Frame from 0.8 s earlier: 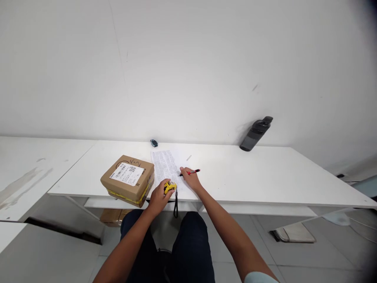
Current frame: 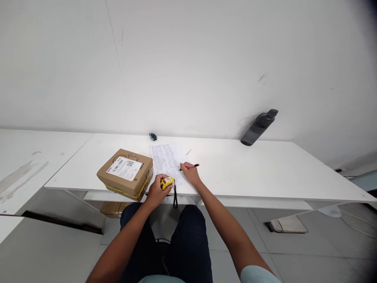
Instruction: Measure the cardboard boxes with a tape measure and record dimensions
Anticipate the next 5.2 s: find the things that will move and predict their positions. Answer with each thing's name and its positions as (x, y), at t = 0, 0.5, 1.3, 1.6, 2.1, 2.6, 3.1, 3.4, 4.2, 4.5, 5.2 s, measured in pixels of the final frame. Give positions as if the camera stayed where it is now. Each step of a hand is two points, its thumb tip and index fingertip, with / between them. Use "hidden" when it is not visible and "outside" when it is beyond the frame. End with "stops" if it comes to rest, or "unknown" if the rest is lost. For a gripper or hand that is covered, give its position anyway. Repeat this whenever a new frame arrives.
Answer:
yellow tape measure: (167, 182) (167, 182) (167, 183) (166, 185) (166, 184) (165, 188) (167, 186) (167, 188) (165, 208) (189, 185) (151, 175)
red and black pen: (189, 167) (189, 166) (190, 167) (187, 170) (180, 173) (144, 148) (174, 162) (178, 170) stops
left hand: (171, 185)/(166, 178) (171, 186)/(166, 179) (171, 185)/(166, 178) (170, 187)/(166, 180) (169, 187)/(165, 181) (169, 192)/(166, 185) (170, 190)/(166, 183) (168, 186)/(164, 182) (111, 191)/(101, 195) (105, 160)/(96, 166) (116, 162)/(107, 168)
right hand: (181, 163)/(185, 171) (182, 163)/(185, 171) (182, 163)/(187, 171) (182, 164)/(186, 172) (183, 166)/(179, 164) (155, 147)/(152, 146) (185, 159)/(181, 157) (190, 174)/(186, 162) (160, 216)/(165, 198) (183, 184)/(192, 174) (145, 179)/(152, 173)

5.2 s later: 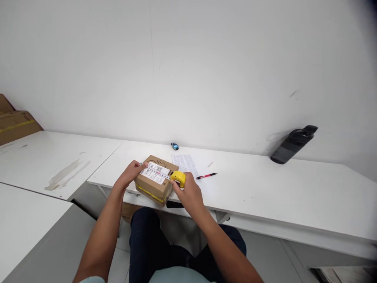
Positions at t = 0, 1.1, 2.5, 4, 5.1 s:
cardboard box with yellow tape: (156, 179) (156, 179) (154, 176) (148, 173) (148, 173)
yellow tape measure: (178, 178) (183, 159) (186, 198) (174, 205) (172, 168)
left hand: (148, 163)/(140, 168) (121, 177)/(116, 190) (169, 204)/(167, 187) (139, 194)/(125, 186) (133, 171)/(131, 168)
right hand: (174, 181)/(180, 177) (181, 166)/(183, 154) (185, 199)/(190, 191) (173, 209)/(173, 203) (173, 172)/(175, 159)

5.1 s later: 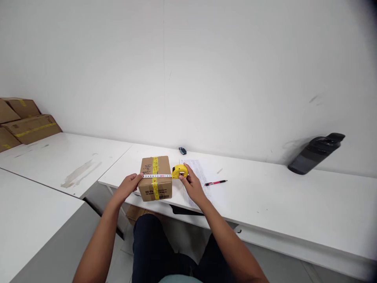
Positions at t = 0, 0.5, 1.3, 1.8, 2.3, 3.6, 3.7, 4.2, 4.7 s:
yellow tape measure: (180, 171) (183, 227) (197, 189) (197, 191) (197, 190) (198, 190) (197, 190) (198, 190) (208, 204)
red and black pen: (216, 182) (216, 182) (210, 173) (222, 183) (222, 184) (224, 183) (224, 183) (225, 183) (201, 176)
left hand: (141, 173)/(140, 170) (170, 212)/(169, 221) (200, 183)/(199, 186) (200, 183)/(200, 185) (200, 184)/(200, 185) (201, 183)/(200, 185) (200, 183)/(200, 185) (201, 182)/(202, 187) (205, 203)/(210, 204)
right hand: (181, 175)/(183, 163) (186, 232)/(186, 216) (216, 175)/(214, 174) (213, 176)/(212, 186) (213, 178)/(213, 186) (215, 178)/(215, 186) (215, 178)/(215, 186) (216, 177)/(215, 186) (214, 180)/(217, 169)

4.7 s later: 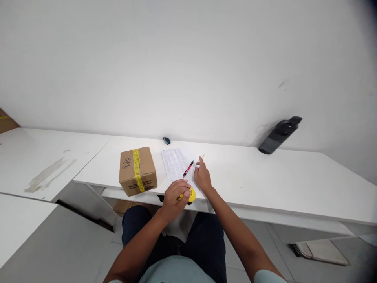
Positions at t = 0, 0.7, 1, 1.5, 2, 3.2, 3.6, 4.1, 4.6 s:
yellow tape measure: (188, 194) (142, 212) (147, 199) (161, 165) (160, 208) (172, 191) (177, 185) stops
red and black pen: (188, 168) (188, 168) (188, 168) (188, 168) (188, 168) (188, 168) (190, 155) (206, 172) (206, 173)
left hand: (186, 194)/(191, 194) (132, 211)/(133, 218) (114, 205)/(114, 219) (114, 176)/(109, 187) (121, 147)/(118, 156) (179, 192)/(170, 178) (180, 184)/(178, 176) (179, 181)/(178, 175) (180, 182)/(180, 180)
right hand: (195, 170)/(198, 159) (148, 218)/(141, 199) (153, 204)/(150, 183) (165, 168)/(166, 155) (154, 212)/(159, 196) (188, 173)/(183, 162) (195, 160)/(192, 160) (195, 168)/(196, 176) (194, 171)/(197, 179)

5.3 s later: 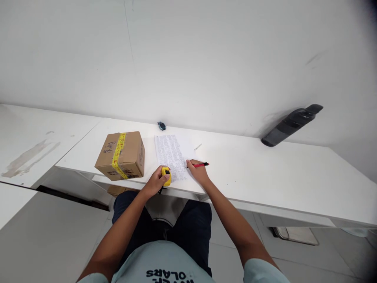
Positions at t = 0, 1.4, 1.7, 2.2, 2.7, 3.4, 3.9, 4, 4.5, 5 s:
cardboard box with yellow tape: (121, 156) (121, 156) (121, 156) (121, 156) (121, 156) (121, 156) (121, 156) (121, 156) (119, 167) (127, 169)
yellow tape measure: (166, 175) (168, 181) (161, 184) (118, 209) (156, 145) (137, 188) (123, 167) (129, 169) (162, 163) (155, 168)
red and black pen: (199, 164) (201, 170) (173, 177) (127, 203) stops
left hand: (169, 174)/(170, 171) (173, 188)/(170, 174) (164, 187)/(159, 175) (103, 203)/(104, 209) (64, 162)/(59, 175) (110, 122)/(107, 131) (123, 130)/(117, 138) (114, 127)/(114, 135) (133, 146)/(137, 142) (93, 168)/(98, 154)
right hand: (187, 161)/(190, 169) (188, 162)/(187, 166) (173, 175)/(170, 161) (127, 213)/(110, 203) (158, 153)/(160, 140) (128, 201)/(130, 187) (117, 176)/(121, 170) (124, 179)/(129, 170) (158, 170)/(166, 163) (157, 169)/(153, 166)

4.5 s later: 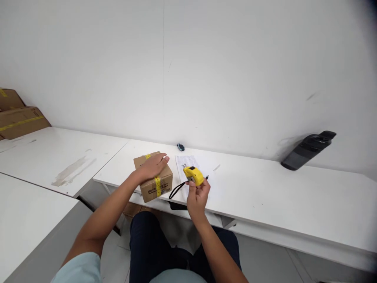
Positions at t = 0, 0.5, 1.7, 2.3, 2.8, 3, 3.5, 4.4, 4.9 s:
cardboard box with yellow tape: (154, 178) (157, 181) (160, 170) stops
yellow tape measure: (194, 175) (185, 181) (191, 174) (190, 214) (198, 198) (189, 214) (192, 216) stops
red and black pen: (207, 178) (207, 178) (207, 178) (207, 178) (209, 182) (206, 178) (235, 184) stops
left hand: (170, 159)/(169, 157) (136, 176)/(137, 166) (152, 162)/(145, 168) (185, 198)/(193, 201) (205, 197)/(199, 190) (200, 200)/(192, 187) stops
right hand: (192, 181)/(197, 175) (187, 181)/(182, 180) (196, 179)/(197, 168) (197, 214)/(194, 205) (210, 178)/(205, 173) (212, 180)/(207, 177) (219, 177)/(214, 186) (214, 181)/(219, 189) (215, 181)/(218, 189)

